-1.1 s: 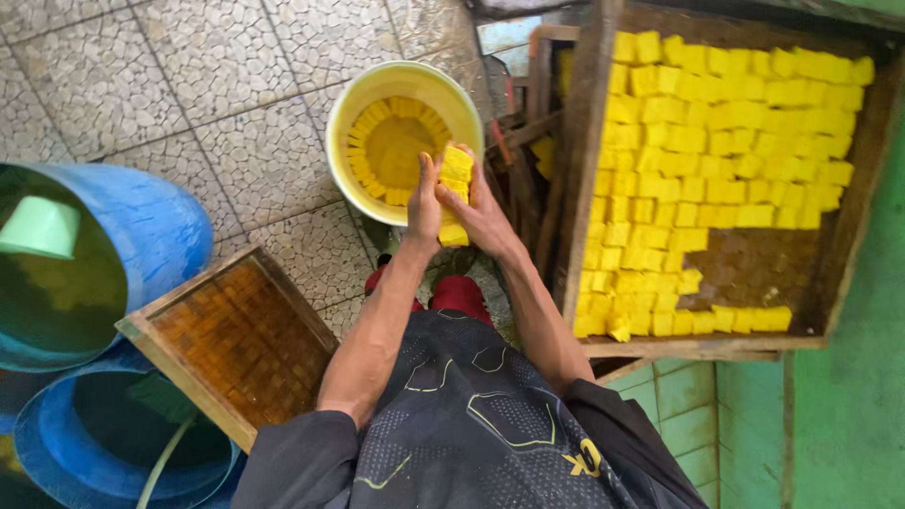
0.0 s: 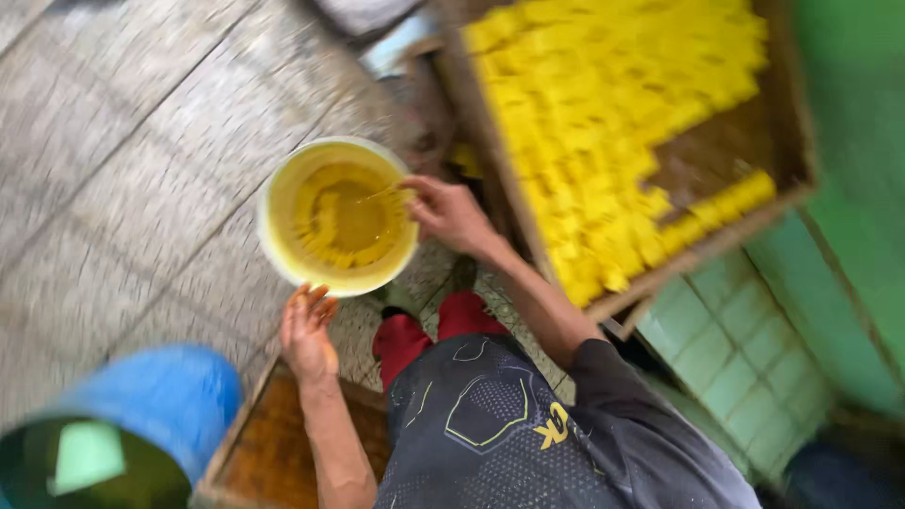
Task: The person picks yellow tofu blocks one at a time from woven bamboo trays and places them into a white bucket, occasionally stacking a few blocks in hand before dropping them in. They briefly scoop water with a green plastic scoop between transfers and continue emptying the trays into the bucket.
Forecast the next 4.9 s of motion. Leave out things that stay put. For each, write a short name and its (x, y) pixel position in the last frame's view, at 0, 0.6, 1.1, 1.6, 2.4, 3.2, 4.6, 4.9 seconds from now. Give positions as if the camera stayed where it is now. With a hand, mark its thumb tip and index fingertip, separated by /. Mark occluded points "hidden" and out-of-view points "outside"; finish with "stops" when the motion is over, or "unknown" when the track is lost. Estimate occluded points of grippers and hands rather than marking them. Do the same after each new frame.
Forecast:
stack of yellow tofu blocks: (749, 192) (749, 192) (728, 195) (670, 245) (606, 255) (540, 237) hidden hidden
left hand: (298, 300)/(307, 286) (485, 258)/(487, 244) (583, 250)/(585, 239) (647, 232)/(638, 219) (582, 232)/(606, 240) (477, 216)/(518, 195) (295, 194)/(264, 168) (293, 199)/(289, 184)
right hand: (417, 200)/(409, 181) (750, 176)/(758, 161) (711, 201)/(724, 180) (670, 246)/(677, 216) (652, 226)/(665, 204) (545, 278)/(552, 199) (403, 264)/(417, 263) (410, 234)/(426, 227)

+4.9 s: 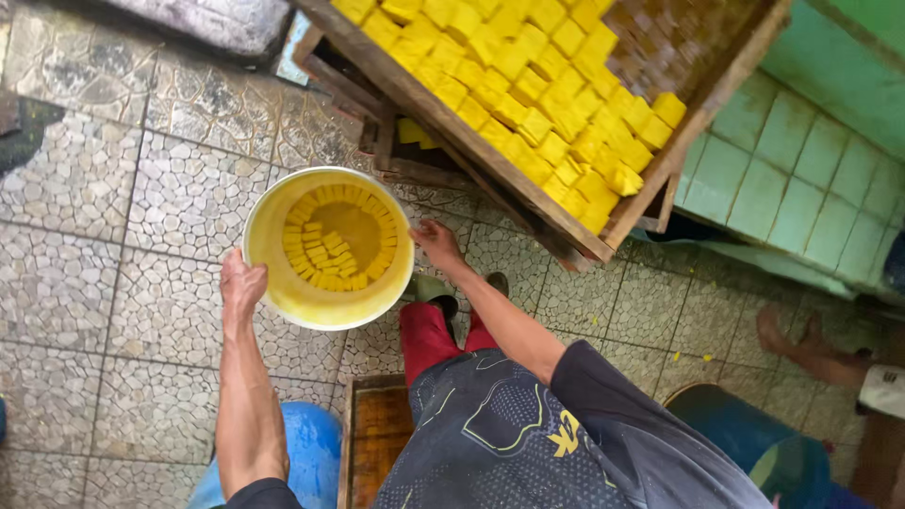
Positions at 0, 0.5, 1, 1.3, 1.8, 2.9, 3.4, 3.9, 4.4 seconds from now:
white plastic bucket: (330, 247) (370, 275) (479, 322) (561, 323) (671, 267) (721, 127) (787, 141) stops
left hand: (266, 248)/(256, 235) (320, 303)/(307, 288) (425, 353)/(410, 339) (511, 351)/(494, 336) (620, 286)/(601, 272) (678, 203)/(668, 189) (469, 244)/(459, 232) (390, 260)/(389, 247) (378, 264)/(377, 255)
right hand: (394, 225)/(408, 209) (427, 236)/(419, 222) (549, 289)/(542, 279) (631, 297)/(624, 289) (744, 248)/(736, 240) (787, 84)/(803, 72) (717, 113)/(728, 93) (663, 92)/(660, 77) outside

